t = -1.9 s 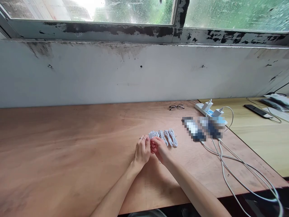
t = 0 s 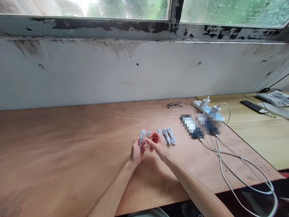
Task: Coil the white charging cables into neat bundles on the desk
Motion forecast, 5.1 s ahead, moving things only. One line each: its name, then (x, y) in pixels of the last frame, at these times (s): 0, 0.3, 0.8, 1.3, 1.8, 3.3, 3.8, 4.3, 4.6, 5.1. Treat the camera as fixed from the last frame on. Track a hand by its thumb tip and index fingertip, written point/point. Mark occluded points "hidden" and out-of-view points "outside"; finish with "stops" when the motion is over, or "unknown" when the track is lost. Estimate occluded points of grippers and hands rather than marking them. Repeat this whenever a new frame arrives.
coiled white charging cable: (142, 138) (143, 138) (146, 140) (148, 140) (148, 138) (150, 135) (149, 138) (148, 136) stops
left hand: (144, 135)/(142, 143) (145, 136)/(143, 145) (147, 138)/(144, 146) (149, 136)/(147, 146) (148, 135)/(148, 144) (151, 137)/(153, 144) (152, 140)/(150, 150) (149, 137)/(149, 148) stops
right hand: (146, 139)/(149, 138) (148, 138)/(146, 137) (149, 139)/(146, 140) (152, 140)/(150, 144) (151, 138)/(150, 141) (151, 138)/(151, 143) (150, 137)/(153, 143) (150, 139)/(151, 143) (150, 139)/(149, 142) (151, 141)/(149, 146)

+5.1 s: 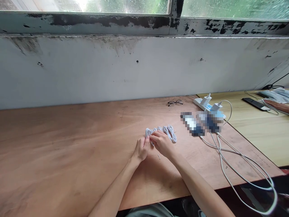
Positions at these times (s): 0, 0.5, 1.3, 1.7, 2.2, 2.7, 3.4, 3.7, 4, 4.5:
left hand: (149, 136)/(148, 146) (149, 136)/(150, 139) (145, 133)/(145, 134) (144, 133)/(145, 135) (148, 134)/(149, 135) (150, 133)/(150, 138) stops
right hand: (151, 139)/(150, 143) (152, 137)/(150, 143) (150, 137)/(149, 141) (150, 137)/(149, 142) (151, 133)/(149, 129) (152, 132)/(152, 134) (153, 134)/(152, 136) (153, 135)/(152, 137) (154, 135)/(151, 136) (151, 137)/(147, 136)

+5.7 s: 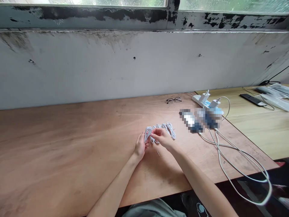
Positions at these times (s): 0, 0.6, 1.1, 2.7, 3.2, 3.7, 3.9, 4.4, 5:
left hand: (147, 131)/(148, 138) (145, 130)/(148, 136) (148, 132)/(150, 138) (145, 132)/(147, 138) (146, 132)/(147, 138) (145, 132)/(148, 139) (144, 132)/(148, 139) (145, 132)/(149, 137) (148, 136)/(153, 132)

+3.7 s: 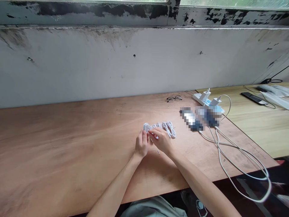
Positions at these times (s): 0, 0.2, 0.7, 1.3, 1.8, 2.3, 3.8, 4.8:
left hand: (145, 131)/(148, 137) (144, 131)/(148, 137) (145, 131)/(149, 136) (148, 135)/(153, 131) (143, 130)/(149, 132) (145, 130)/(150, 130) (145, 130)/(150, 134) (146, 131)/(149, 134)

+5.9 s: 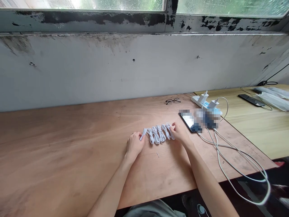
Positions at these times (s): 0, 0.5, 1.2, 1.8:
coiled white charging cable: (171, 131) (163, 132) stops
coiled white charging cable: (166, 132) (159, 133) stops
coiled white charging cable: (161, 134) (155, 134) stops
coiled white charging cable: (156, 135) (151, 136) stops
coiled white charging cable: (151, 136) (147, 136) stops
left hand: (144, 136)/(143, 138) (144, 133)/(143, 134) (135, 138)/(133, 129) (135, 138)/(132, 130)
right hand: (171, 127)/(171, 127) (162, 129)/(163, 129) (168, 132)/(167, 124) (167, 134)/(167, 125)

